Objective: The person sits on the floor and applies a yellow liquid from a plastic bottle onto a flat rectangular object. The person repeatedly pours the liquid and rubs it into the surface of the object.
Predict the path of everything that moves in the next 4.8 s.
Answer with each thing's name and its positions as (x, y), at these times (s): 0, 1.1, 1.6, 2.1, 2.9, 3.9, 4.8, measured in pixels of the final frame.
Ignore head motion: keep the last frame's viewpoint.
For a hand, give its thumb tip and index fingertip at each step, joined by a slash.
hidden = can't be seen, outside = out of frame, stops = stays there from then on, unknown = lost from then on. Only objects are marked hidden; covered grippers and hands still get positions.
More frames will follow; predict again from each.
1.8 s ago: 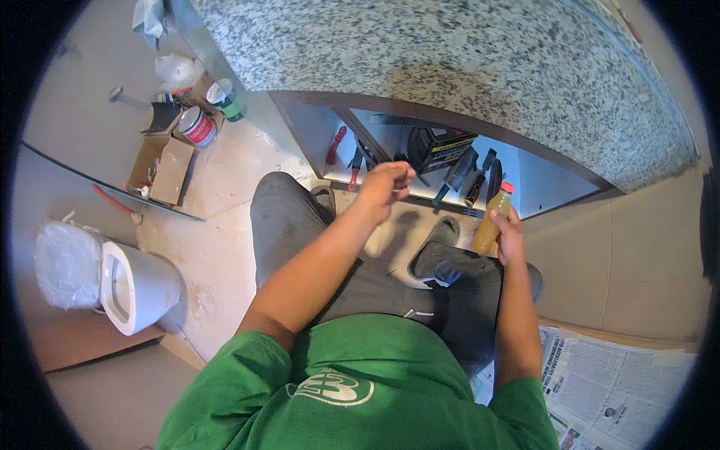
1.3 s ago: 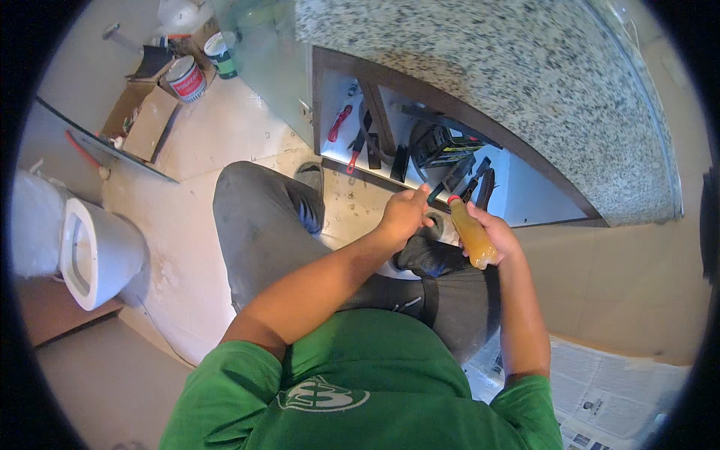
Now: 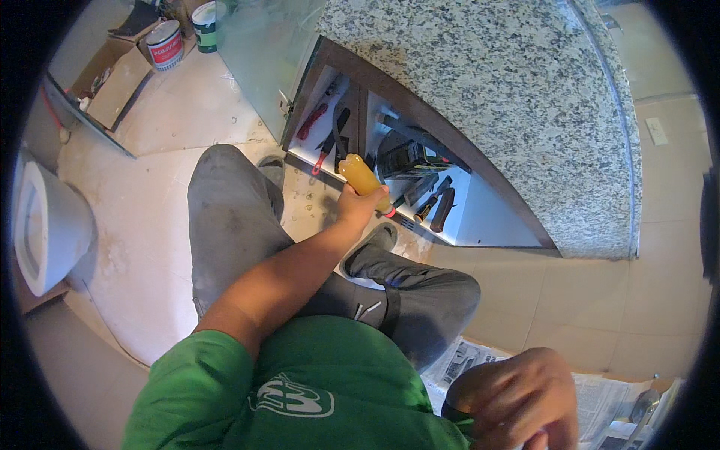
plastic bottle of yellow liquid with red cap: (364, 182) (362, 178) (253, 109) (258, 110) (281, 116) (381, 127) (374, 141)
flat brown edge-banding strip: hidden hidden (344, 147) (359, 167) (395, 218) (402, 226) (403, 239)
left hand: (385, 187)/(371, 183) (378, 171)/(374, 179) (248, 92)/(266, 97) (260, 99)/(266, 101) (299, 117)/(289, 107) (405, 147)/(380, 119) (395, 144)/(372, 109)
right hand: outside (442, 273)/(439, 265) (348, 175)/(351, 173) (326, 157)/(341, 145) (390, 233)/(394, 208) (405, 222)/(390, 211) (404, 241)/(391, 245)

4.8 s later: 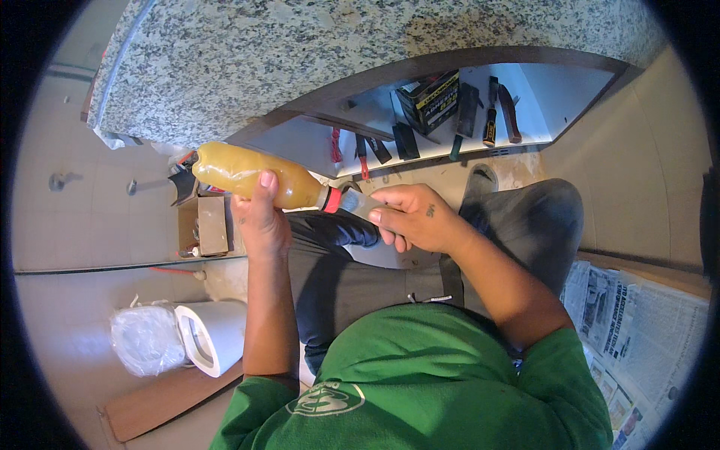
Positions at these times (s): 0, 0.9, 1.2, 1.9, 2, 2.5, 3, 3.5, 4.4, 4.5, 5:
plastic bottle of yellow liquid with red cap: (263, 179) (274, 178) (275, 177) (278, 195) (278, 200) stops
flat brown edge-banding strip: (377, 211) (377, 214) (377, 216) (389, 205) (391, 194) (404, 150) (404, 141) (394, 145) (375, 150) (374, 151) (387, 147)
left hand: (262, 174)/(254, 158) (282, 175)/(268, 159) (284, 174)/(272, 161) (278, 192)/(278, 182) (272, 196)/(278, 188) (271, 195)/(282, 190) (272, 196)/(283, 191) (270, 198)/(281, 192) (258, 199)/(275, 191) stops
right hand: (373, 215)/(370, 224) (374, 219)/(362, 214) (375, 219)/(362, 214) (388, 199)/(372, 194) (390, 185)/(374, 177) (398, 120)/(387, 111) (401, 113)/(387, 109) (394, 114)/(386, 112) (370, 119)/(359, 119) (369, 117)/(358, 118) (381, 115)/(369, 108)

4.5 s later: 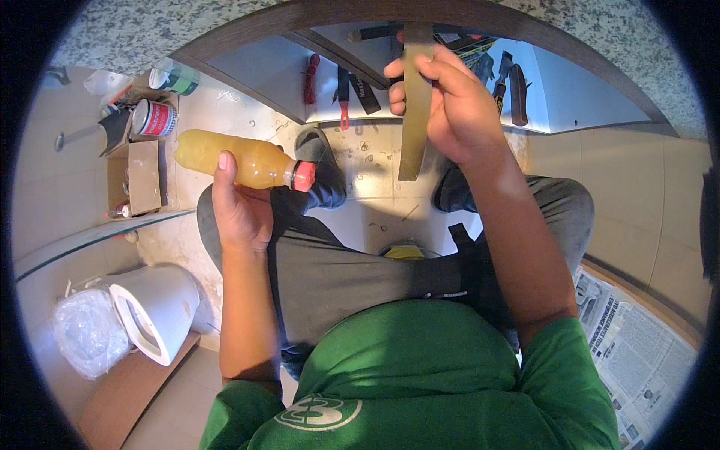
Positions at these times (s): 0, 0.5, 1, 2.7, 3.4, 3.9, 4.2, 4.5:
flat brown edge-banding strip: (417, 106) (430, 104) (438, 102) (424, 59) (378, 56) (369, 80) (433, 53) (418, 49)
right hand: (425, 59)/(403, 53) (438, 61)/(416, 46) (451, 59)/(433, 52) (449, 47)/(443, 23) (388, 40)/(383, 23) (389, 53)/(382, 37) (472, 43)/(473, 24) (456, 34)/(454, 12)

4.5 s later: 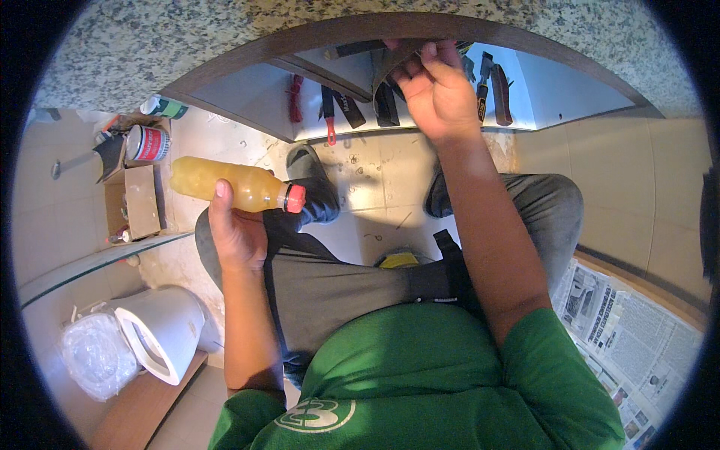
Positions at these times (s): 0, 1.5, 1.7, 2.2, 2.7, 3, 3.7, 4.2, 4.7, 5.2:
plastic bottle of yellow liquid with red cap: (235, 186) (232, 187) (232, 186) (184, 202) (107, 238) (87, 241) (64, 255) (63, 251) (59, 263) (74, 247)
flat brown edge-banding strip: (390, 63) (314, 84) (316, 117) (377, 202) (349, 238) (361, 277) (371, 291) stops
left hand: (213, 184)/(233, 166) (210, 188)/(230, 168) (211, 189)/(231, 168) (205, 213)/(189, 169) (117, 307)/(112, 159) (88, 318)/(80, 158) (84, 355)/(53, 160) (68, 314)/(43, 173) (65, 314)/(40, 182) (78, 301)/(56, 171)
right hand: (426, 44)/(423, 22) (330, 65)/(321, 49) (319, 92)/(304, 91) (368, 193)/(371, 202) (351, 249)/(344, 250) (360, 284)/(353, 289) (377, 305)/(367, 304) (373, 307)/(358, 308) stops

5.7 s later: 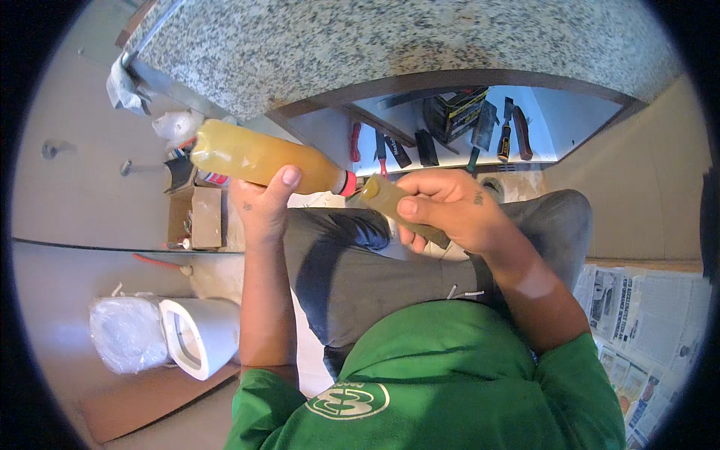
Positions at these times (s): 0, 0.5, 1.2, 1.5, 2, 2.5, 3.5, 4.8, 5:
plastic bottle of yellow liquid with red cap: (271, 160) (296, 185) stops
flat brown edge-banding strip: (404, 210) (413, 164) (401, 143) (400, 143) (409, 141) (398, 144) (380, 154) (401, 154) (409, 152)
left hand: (293, 165)/(277, 145) (294, 182)/(294, 176) (285, 188)/(292, 178) stops
right hand: (404, 200)/(392, 211) (411, 140)/(400, 137) (399, 115)/(394, 115) (399, 117)/(392, 114) (409, 111)/(402, 110) (397, 120)/(388, 119) (376, 119)/(368, 117) (397, 120)/(390, 117) (406, 115)/(401, 114)

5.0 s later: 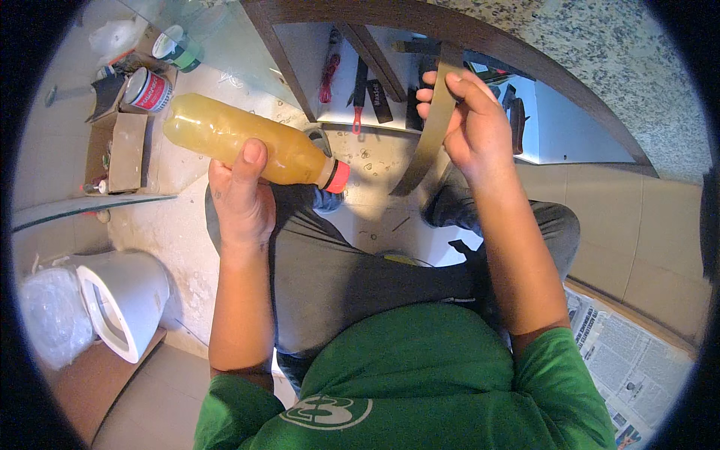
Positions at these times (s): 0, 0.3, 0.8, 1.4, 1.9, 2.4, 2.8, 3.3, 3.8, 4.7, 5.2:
flat brown edge-banding strip: (436, 124) (456, 131) (478, 131) (459, 129) (379, 113) (379, 112) (408, 117) (436, 116) (446, 128) (444, 152) (449, 166)
left hand: (241, 145)/(254, 121) (243, 144)/(254, 121) (253, 141)/(256, 123) (248, 142)/(256, 121) (245, 141)/(256, 121) (252, 137)/(256, 120) (247, 137)/(256, 121) (252, 135)/(258, 120) (256, 134)/(258, 119) (259, 133)/(260, 120) (265, 134)/(262, 119)
right hand: (453, 77)/(440, 70) (476, 85)/(464, 77) (497, 98)/(485, 89) (467, 115)/(455, 109) (406, 59)/(395, 57) (409, 57)/(402, 48) (451, 64)/(448, 54) (496, 81)/(491, 74) (482, 91)/(476, 85) (482, 84)/(466, 82) (477, 70)/(459, 69)

